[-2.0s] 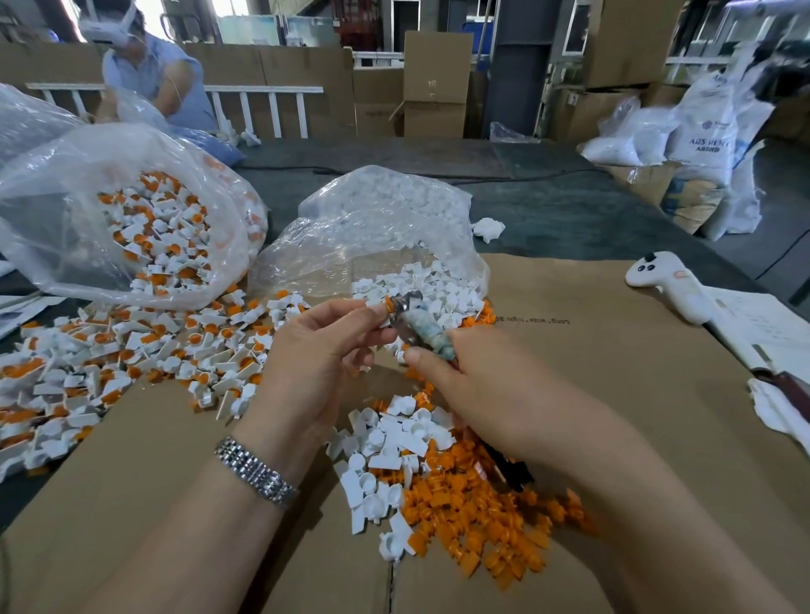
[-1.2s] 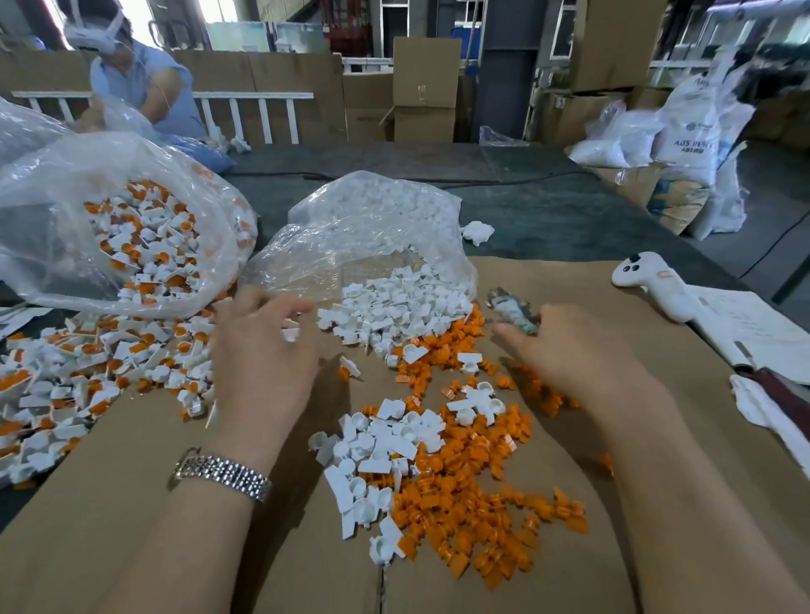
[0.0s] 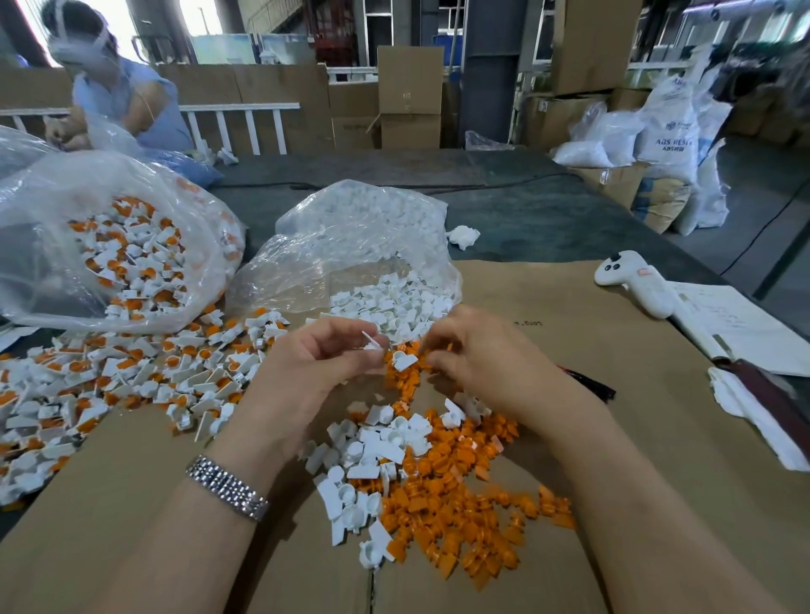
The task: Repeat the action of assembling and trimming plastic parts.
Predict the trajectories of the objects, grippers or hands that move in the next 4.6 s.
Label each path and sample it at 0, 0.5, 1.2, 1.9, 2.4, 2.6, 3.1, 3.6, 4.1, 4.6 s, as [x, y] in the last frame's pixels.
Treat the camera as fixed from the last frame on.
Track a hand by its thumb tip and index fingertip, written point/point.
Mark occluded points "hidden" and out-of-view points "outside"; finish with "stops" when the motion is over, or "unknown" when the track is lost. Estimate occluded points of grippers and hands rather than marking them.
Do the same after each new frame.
cutting pliers with wrapped red and black handles: [576, 379] [576, 379] [576, 379] [576, 379] [576, 379] [487, 346] [463, 314] [415, 350] [396, 347] [475, 299]
white plastic part: [372, 342] [378, 342] [374, 346] [365, 335] [359, 336] [362, 334] [356, 325] [361, 327] [359, 327] [323, 336]
orange plastic insert: [424, 358] [392, 336] [385, 341] [379, 336] [370, 337] [371, 336] [365, 322] [369, 323] [363, 320] [331, 342]
left hand: [380, 359]/[380, 332] [385, 356]/[387, 328] [383, 348]/[382, 324] [369, 340]/[371, 331] [367, 347]/[364, 337] [365, 345]/[361, 333] [360, 327]/[357, 320] [366, 326]/[367, 325] [355, 327]/[358, 329] [316, 326]/[325, 328]
right hand: [424, 350]/[414, 349] [401, 328]/[399, 330] [387, 338]/[387, 331] [380, 347]/[378, 328] [420, 328]/[437, 303] [467, 363]/[506, 362] [455, 336]/[456, 347] [405, 360]/[425, 399] [370, 344]/[411, 382] [451, 304]/[469, 333]

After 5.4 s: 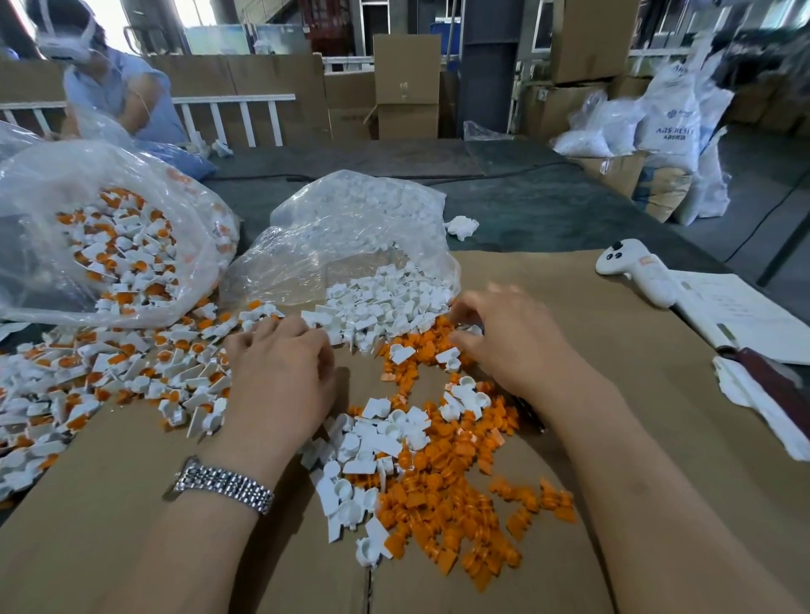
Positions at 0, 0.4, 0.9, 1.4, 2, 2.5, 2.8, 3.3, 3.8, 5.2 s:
cutting pliers with wrapped red and black handles: [473, 332] [473, 332] [473, 332] [473, 332] [473, 332] [473, 332] [473, 332] [473, 332] [473, 332] [413, 346]
white plastic part: hidden [384, 367] [372, 347] [371, 347] [382, 359] [377, 324] [366, 316] [362, 329] [359, 327] [351, 317]
orange plastic insert: hidden hidden [425, 323] [408, 308] [388, 349] [384, 315] [378, 311] [374, 324] [371, 328] [361, 315]
left hand: [335, 358]/[333, 360] [401, 373]/[398, 358] [371, 347]/[380, 336] [383, 349]/[388, 332] [386, 364]/[389, 302] [375, 328]/[371, 306] [361, 328]/[365, 316] [359, 335]/[361, 328] [363, 336]/[364, 331] [355, 320]/[353, 318]
right hand: [442, 328]/[450, 316] [411, 354]/[412, 347] [423, 320]/[421, 317] [410, 311]/[399, 298] [392, 347]/[393, 351] [390, 318]/[392, 316] [379, 320]/[376, 299] [378, 330]/[371, 306] [369, 343]/[365, 314] [388, 359]/[426, 394]

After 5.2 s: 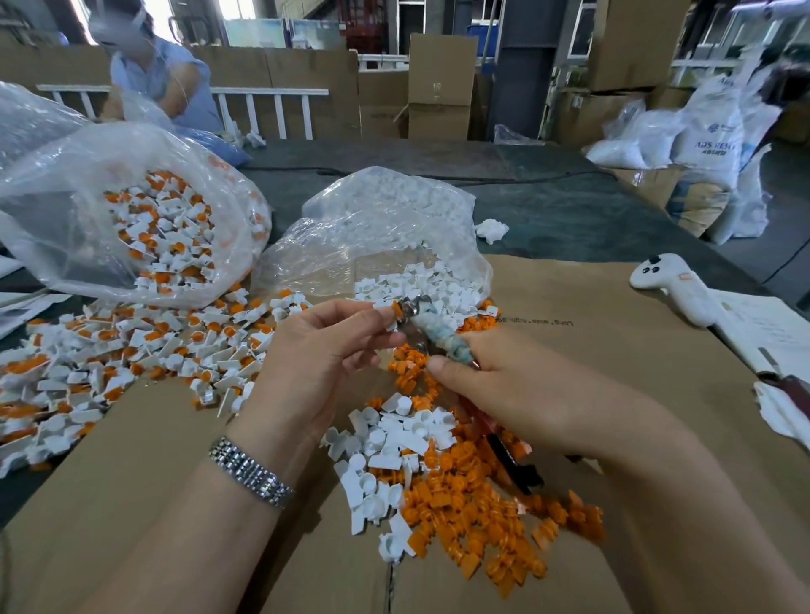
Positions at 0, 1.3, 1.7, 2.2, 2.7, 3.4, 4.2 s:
cutting pliers with wrapped red and black handles: [453, 344] [519, 339] [553, 355] [616, 385] stops
white plastic part: [387, 311] [314, 335] hidden hidden hidden hidden hidden
white plastic part: hidden hidden hidden hidden [408, 386] [413, 334] [410, 323]
orange plastic insert: hidden hidden hidden hidden [455, 336] [422, 328] [417, 322]
left hand: [392, 314]/[389, 313] [323, 323]/[327, 315] [394, 351]/[397, 347] [393, 387]/[403, 382] [412, 381]/[414, 377] [407, 345]/[414, 328] [419, 340]/[414, 312]
right hand: [423, 355]/[460, 393] [491, 343]/[535, 344] [444, 365]/[461, 360] [460, 342]/[462, 337] [455, 336]/[450, 326] [433, 325]/[429, 321] [424, 321]/[418, 313]

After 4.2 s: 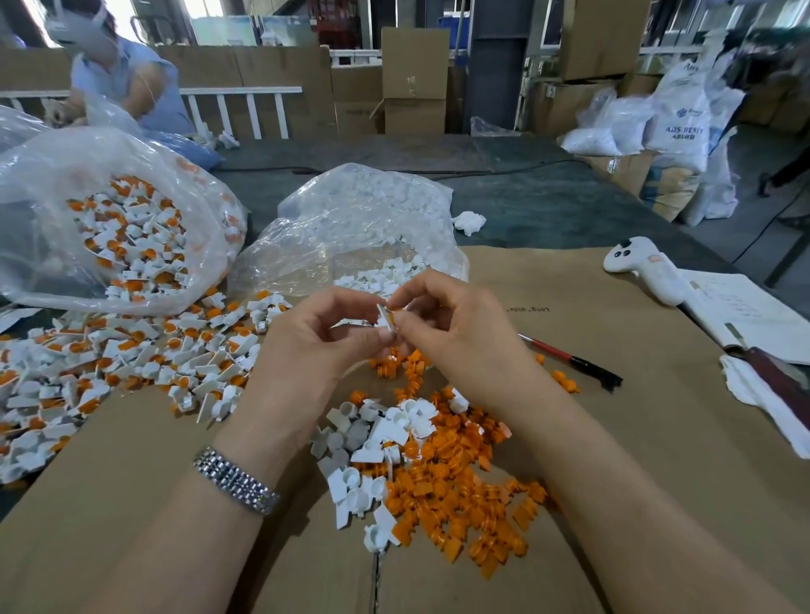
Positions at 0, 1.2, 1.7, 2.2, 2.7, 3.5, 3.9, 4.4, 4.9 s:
cutting pliers with wrapped red and black handles: [535, 344] [535, 344] [493, 333] [427, 328] [408, 334] [407, 325] [481, 329] [530, 347] [530, 347]
white plastic part: [383, 318] [371, 315] [358, 317] [352, 297] [359, 307] [348, 298] [326, 317] hidden hidden
orange plastic insert: [391, 317] [382, 319] [367, 314] [363, 299] [364, 300] [358, 295] [333, 324] hidden hidden
left hand: [393, 334]/[387, 306] [378, 327]/[375, 317] [366, 321]/[361, 310] [360, 305]/[355, 301] [355, 302]/[355, 304] [346, 293]/[350, 294] [324, 303]/[329, 317] [330, 350]/[338, 345] [354, 412]/[362, 393]
right hand: [398, 315]/[391, 307] [379, 338]/[378, 312] [481, 354]/[514, 347] [409, 340]/[437, 373] [383, 340]/[419, 385] [398, 315]/[420, 375] [458, 339]/[501, 333] [430, 324]/[437, 314] [409, 367]/[401, 364]

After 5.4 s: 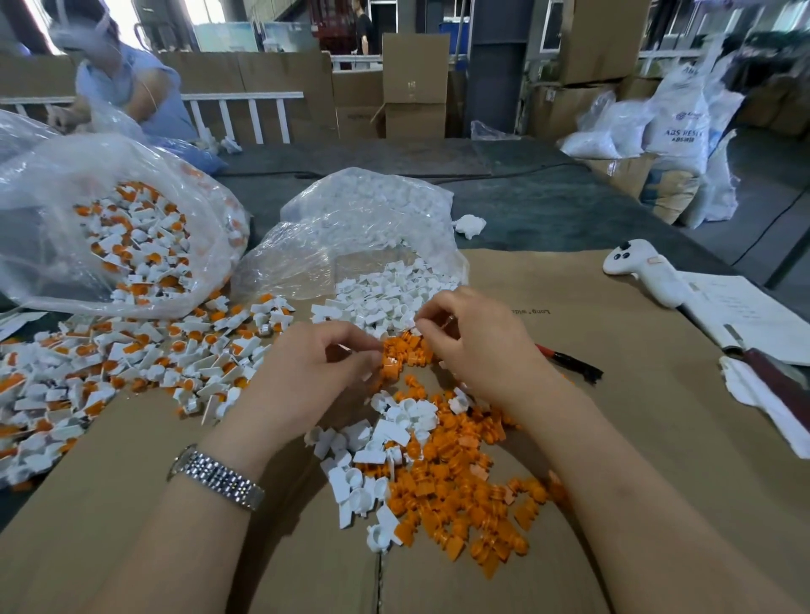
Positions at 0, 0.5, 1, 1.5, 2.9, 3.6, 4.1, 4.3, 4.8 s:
cutting pliers with wrapped red and black handles: [545, 352] [545, 352] [545, 352] [545, 352] [545, 352] [484, 340] [476, 290] [429, 319] [411, 331]
white plastic part: hidden [375, 349] [369, 345] [375, 351] [372, 325] [362, 321] [357, 311] [353, 300] [358, 303]
orange plastic insert: hidden [398, 336] [383, 346] [385, 348] [383, 326] [368, 314] [363, 303] stops
left hand: [377, 350]/[382, 348] [379, 355]/[379, 329] [379, 350]/[391, 328] [387, 360]/[397, 338] [379, 331]/[376, 329] [362, 319]/[363, 318] [359, 306]/[358, 306] [356, 301]/[355, 304] [357, 309]/[356, 312]
right hand: [419, 318]/[416, 316] [401, 321]/[406, 319] [390, 341]/[380, 339] [390, 337]/[384, 337] [392, 335]/[383, 317] [484, 353]/[512, 357] [465, 308]/[480, 333] [413, 337]/[434, 371] [384, 338]/[425, 374]

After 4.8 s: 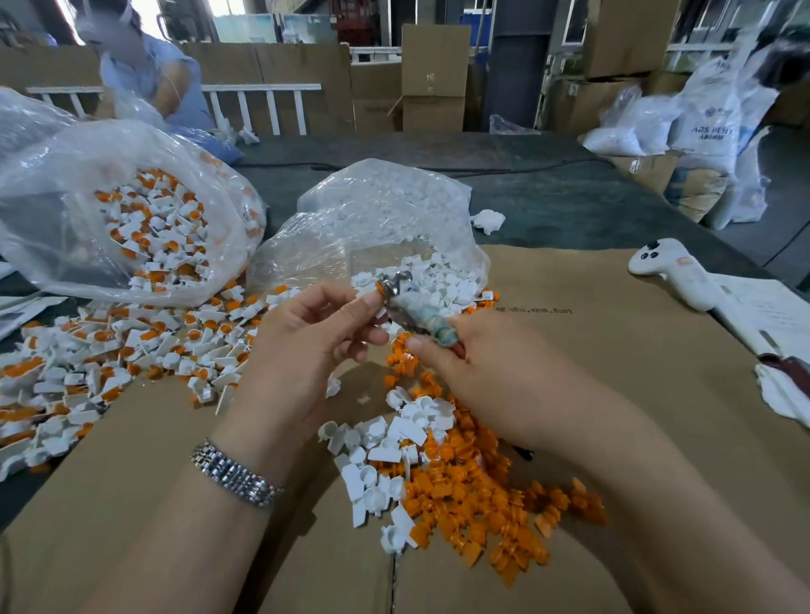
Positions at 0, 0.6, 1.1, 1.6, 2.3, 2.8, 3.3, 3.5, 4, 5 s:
cutting pliers with wrapped red and black handles: [437, 327] [473, 297] [498, 328] [568, 350] [568, 350] [568, 350] [568, 350] [568, 350] [568, 350] [494, 293]
white plastic part: [377, 296] [315, 307] hidden hidden hidden hidden hidden hidden hidden hidden
orange plastic insert: [381, 290] [318, 296] hidden hidden hidden hidden hidden hidden hidden hidden
white plastic part: hidden hidden hidden [398, 400] [402, 379] [398, 331] [391, 316] [389, 315] [388, 311] [370, 287]
orange plastic insert: hidden hidden hidden hidden hidden [409, 328] [407, 312] [405, 311] [399, 314] [379, 283]
left hand: [376, 302]/[375, 306] [303, 283]/[312, 309] [371, 354]/[388, 352] [405, 403]/[411, 395] [395, 381]/[400, 372] [398, 339]/[407, 326] [388, 326]/[396, 303] [386, 327]/[403, 306] [390, 325]/[388, 322] [374, 287]/[375, 285]
right hand: [403, 333]/[446, 372] [441, 304]/[482, 334] [466, 339]/[512, 324] [437, 325]/[433, 295] [399, 351]/[398, 348] [416, 329]/[409, 325] [407, 328]/[393, 301] [406, 324]/[398, 299] [399, 320]/[394, 299] [468, 295]/[471, 339]

